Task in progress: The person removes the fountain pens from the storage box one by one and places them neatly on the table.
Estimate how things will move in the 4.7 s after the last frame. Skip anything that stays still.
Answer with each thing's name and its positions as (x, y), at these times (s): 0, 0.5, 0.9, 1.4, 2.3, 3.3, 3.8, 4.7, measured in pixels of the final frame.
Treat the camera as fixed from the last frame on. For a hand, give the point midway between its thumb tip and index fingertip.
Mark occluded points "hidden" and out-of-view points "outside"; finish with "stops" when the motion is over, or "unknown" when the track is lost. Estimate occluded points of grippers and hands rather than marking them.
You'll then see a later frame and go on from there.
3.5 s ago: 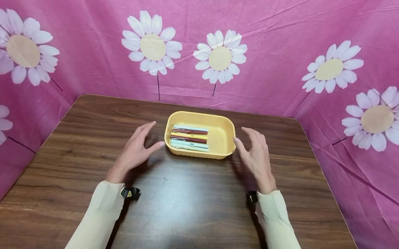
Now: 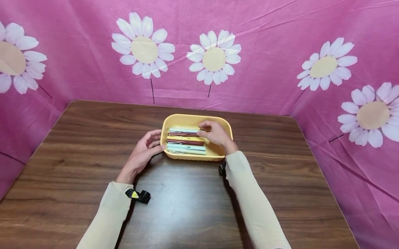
pale blue fountain pen: (186, 130) (191, 132) (192, 131) (191, 131) (198, 125) (208, 126) (217, 127) (231, 126)
right hand: (201, 131) (203, 136) (204, 135) (203, 134) (210, 126) (222, 129) (230, 129) (243, 129)

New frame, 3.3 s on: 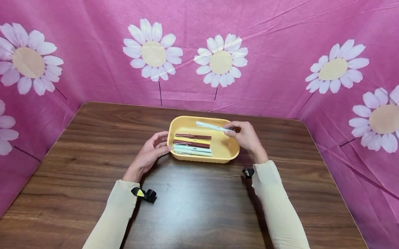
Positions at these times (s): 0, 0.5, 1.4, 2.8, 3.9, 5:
pale blue fountain pen: (214, 128) (223, 129) (237, 128) (250, 128) (257, 136) (259, 137)
right hand: (228, 131) (236, 131) (250, 132) (263, 132) (272, 137) (273, 133)

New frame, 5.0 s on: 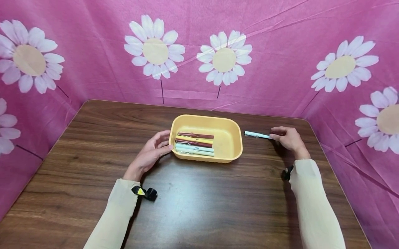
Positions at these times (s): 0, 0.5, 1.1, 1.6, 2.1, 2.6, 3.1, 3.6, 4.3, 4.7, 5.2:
right hand: (277, 132) (273, 124) (250, 121) (233, 122) (226, 123) (221, 125) (217, 128) (209, 131) (208, 137) (209, 140) (211, 142)

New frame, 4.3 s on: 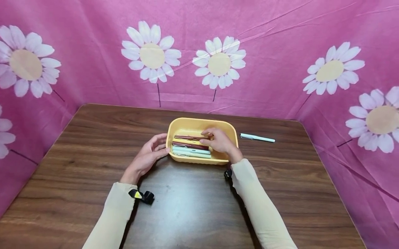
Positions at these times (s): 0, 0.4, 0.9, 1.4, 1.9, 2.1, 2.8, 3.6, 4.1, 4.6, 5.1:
dark red fountain pen: (192, 138) (192, 139) (195, 139) (196, 137) (196, 132) (200, 129) (217, 128) (230, 131) (239, 130) (245, 133) (251, 135)
right hand: (204, 139) (205, 141) (207, 143) (207, 140) (208, 135) (213, 132) (230, 130) (245, 133) (254, 134) (261, 136) (266, 139)

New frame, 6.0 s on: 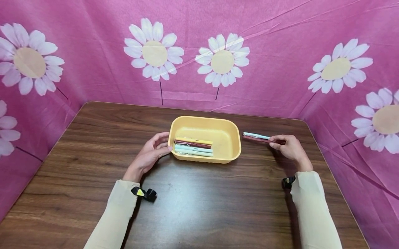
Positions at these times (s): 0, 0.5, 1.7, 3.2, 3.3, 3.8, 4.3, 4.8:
right hand: (276, 143) (275, 143) (276, 141) (252, 129) (251, 128) (237, 127) (222, 131) (215, 134)

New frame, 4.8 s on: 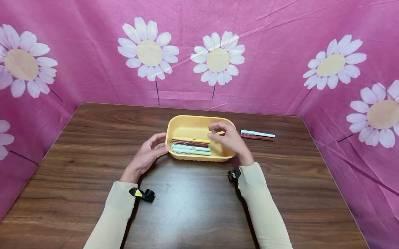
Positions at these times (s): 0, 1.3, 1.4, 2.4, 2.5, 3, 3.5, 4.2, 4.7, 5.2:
yellow fountain pen: (191, 139) (191, 139) (191, 139) (194, 138) (194, 136) (198, 131) (205, 128) (215, 127) (226, 129) (237, 129)
right hand: (212, 132) (201, 141) (201, 141) (204, 141) (204, 140) (209, 136) (217, 132) (228, 130) (238, 131) (249, 132)

